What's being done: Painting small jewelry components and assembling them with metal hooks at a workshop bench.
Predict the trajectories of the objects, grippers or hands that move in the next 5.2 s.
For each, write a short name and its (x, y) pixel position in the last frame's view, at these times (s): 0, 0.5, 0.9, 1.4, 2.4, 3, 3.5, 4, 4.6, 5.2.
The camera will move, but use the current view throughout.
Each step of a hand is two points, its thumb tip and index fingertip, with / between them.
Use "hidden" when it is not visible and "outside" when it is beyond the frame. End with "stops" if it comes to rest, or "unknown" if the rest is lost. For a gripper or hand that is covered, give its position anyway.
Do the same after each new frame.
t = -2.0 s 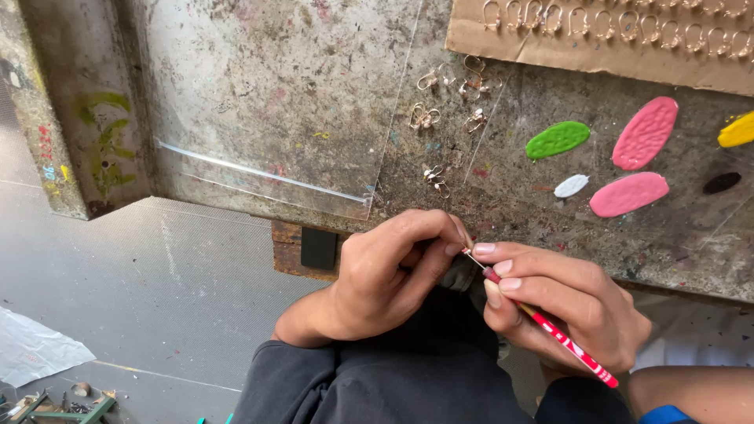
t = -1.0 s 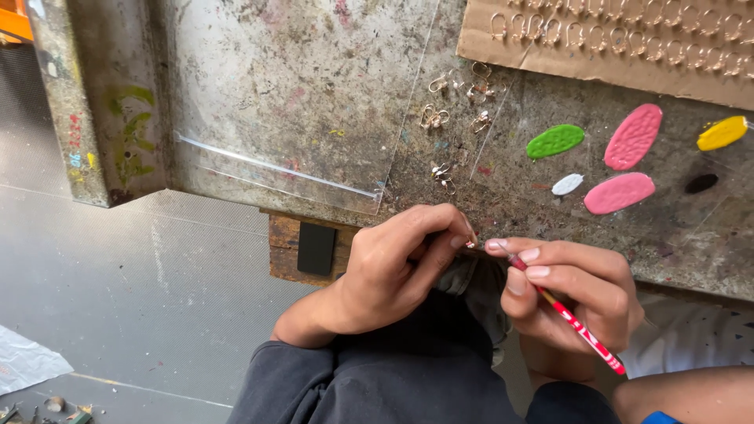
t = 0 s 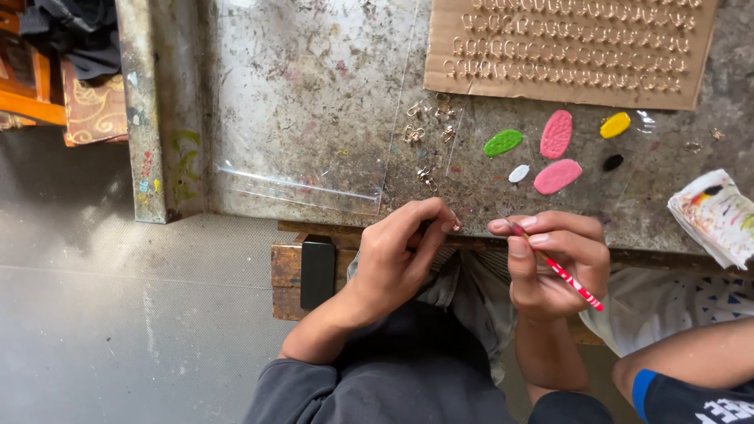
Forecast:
red fine-tipped painting tool: (557, 269) (617, 282) (722, 263) (735, 127) (693, 199) (532, 238) (530, 241) (528, 241) (543, 242) (734, 268)
small gold hook earring: (456, 227) (461, 232) (466, 227) (464, 223) (464, 219) (455, 221) (454, 222) (453, 222) (454, 222) (471, 222)
right hand: (515, 235)/(541, 243) (590, 244)/(601, 252) (697, 221)/(710, 229) (685, 109)/(694, 108) (628, 180)/(639, 179) (478, 221)/(486, 224) (475, 224)/(482, 224) (473, 224)/(480, 224) (491, 227)/(503, 225) (730, 226)/(733, 244)

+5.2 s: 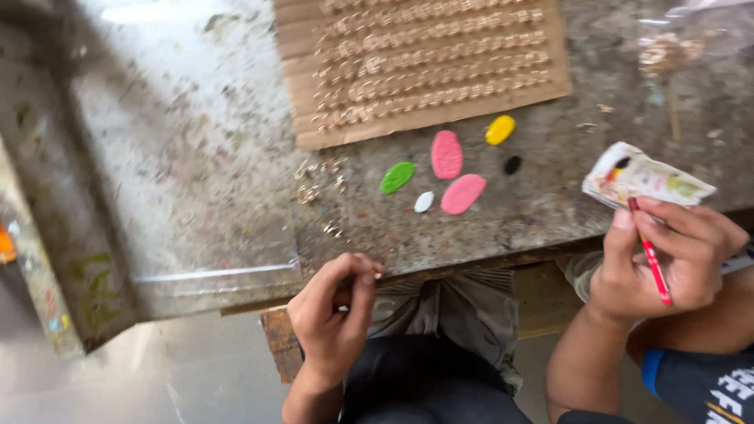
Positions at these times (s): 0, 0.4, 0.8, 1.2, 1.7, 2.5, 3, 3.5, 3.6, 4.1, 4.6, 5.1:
red fine-tipped painting tool: (649, 251) (646, 265) (585, 305) (478, 317) (480, 309) (479, 312) (476, 311) (475, 309) (476, 311) (480, 311) (480, 307) (495, 301)
small gold hook earring: (378, 274) (374, 293) (280, 306) outside outside stops
small gold hook earring: (337, 233) (337, 233) (337, 233) (337, 233) (337, 233) (337, 233) (337, 233) (337, 233) (337, 233) (337, 232) (336, 228) (353, 264)
left hand: (365, 270)/(369, 274) (361, 286)/(366, 299) (261, 292)/(265, 303) outside outside outside outside (297, 247)/(299, 231) (329, 249)/(314, 239) (319, 235)/(312, 243) (311, 251)/(325, 241) (314, 279)/(346, 278)
right hand: (631, 209)/(642, 224) (643, 222)/(639, 243) (566, 276)/(579, 288) (448, 305)/(465, 297) (449, 299)/(463, 289) (448, 299)/(463, 291) (448, 298)/(463, 289) (449, 295)/(464, 285) (448, 294)/(464, 285) (445, 288)/(465, 275) (447, 281)/(467, 271) (456, 267)/(479, 266)

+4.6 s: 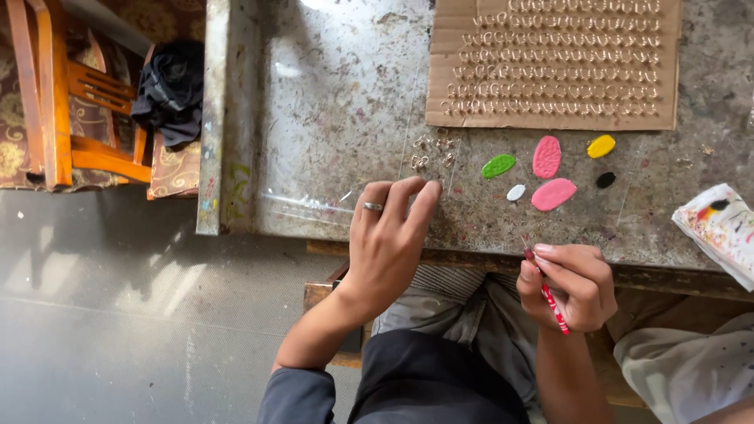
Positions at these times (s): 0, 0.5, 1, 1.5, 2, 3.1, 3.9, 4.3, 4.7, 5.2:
red fine-tipped painting tool: (547, 292) (564, 289) (718, 270) (710, 284) (673, 270) (608, 187) (603, 187) (601, 186) (641, 211) (537, 259)
small gold hook earring: (438, 188) (446, 218) (476, 256) (457, 250) (453, 251) (458, 252) (455, 247) (451, 249) (448, 246) (464, 243)
left hand: (420, 195)/(434, 189) (418, 215)/(443, 222) (469, 256)/(470, 262) (450, 250)/(459, 254) (446, 252)/(444, 254) (453, 248)/(456, 244) (446, 243)/(447, 245) (441, 242)/(441, 242) (439, 242)/(439, 242) (454, 243)/(457, 239)
right hand: (520, 261)/(540, 259) (532, 251)/(554, 256) (708, 226)/(711, 245) (710, 243)/(708, 278) (635, 237)/(660, 239) (585, 170)/(597, 172) (581, 168)/(590, 174) (579, 169)/(590, 172) (618, 192)/(638, 197) (493, 244)/(505, 247)

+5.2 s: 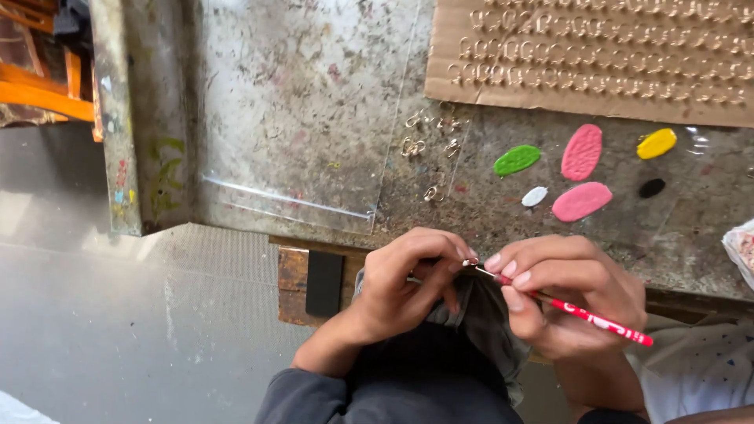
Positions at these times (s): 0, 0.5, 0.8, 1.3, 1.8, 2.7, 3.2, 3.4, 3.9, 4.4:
red fine-tipped painting tool: (563, 306) (551, 306) stops
right hand: (506, 276)/(521, 282) (498, 273)/(506, 280) stops

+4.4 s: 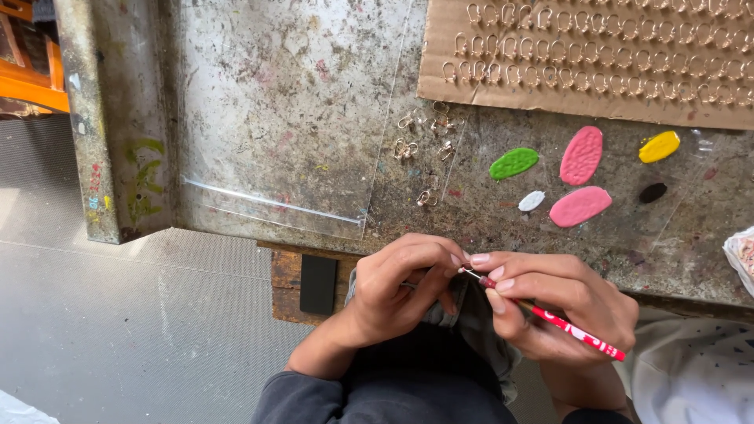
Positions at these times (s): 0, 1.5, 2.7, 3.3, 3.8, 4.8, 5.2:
red fine-tipped painting tool: (544, 314) (547, 317) (520, 317) (531, 374) (693, 349) (690, 345) outside
small gold hook earring: (461, 270) (461, 270) (461, 290) (454, 324) (467, 292) (467, 282) (472, 272)
left hand: (447, 268)/(452, 262) (448, 268)/(453, 263) (449, 285)/(450, 285) (452, 310)/(444, 297) (456, 282)/(455, 286) (456, 274)/(454, 273) (458, 266)/(458, 265)
right hand: (493, 282)/(501, 288) (495, 283)/(504, 292) (481, 283)/(474, 281) (475, 329)/(468, 312) (714, 348)/(708, 322) (684, 322)/(711, 325) (725, 230)/(745, 233)

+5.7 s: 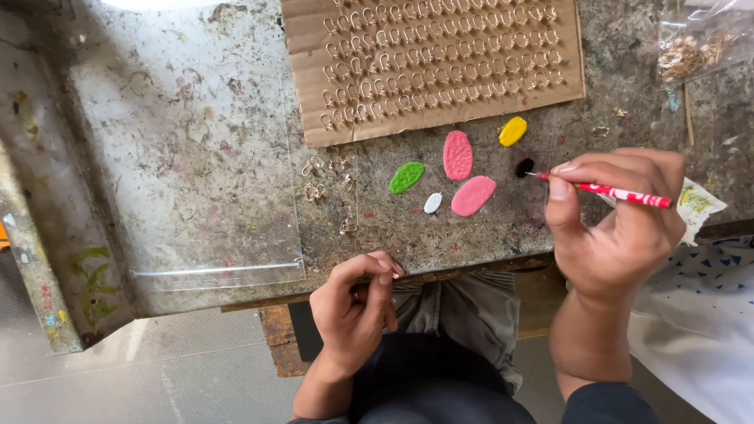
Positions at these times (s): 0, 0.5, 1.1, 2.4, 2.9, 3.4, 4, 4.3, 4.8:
red fine-tipped painting tool: (601, 190) (598, 195) (469, 305) (460, 305) stops
right hand: (560, 174)/(566, 172) (558, 177)/(564, 176) (425, 292)/(429, 296) (415, 289)/(423, 291) (414, 294)/(422, 292) (408, 301)/(415, 294) (408, 298)/(417, 295) (409, 298)/(418, 296) (415, 296)/(422, 294)

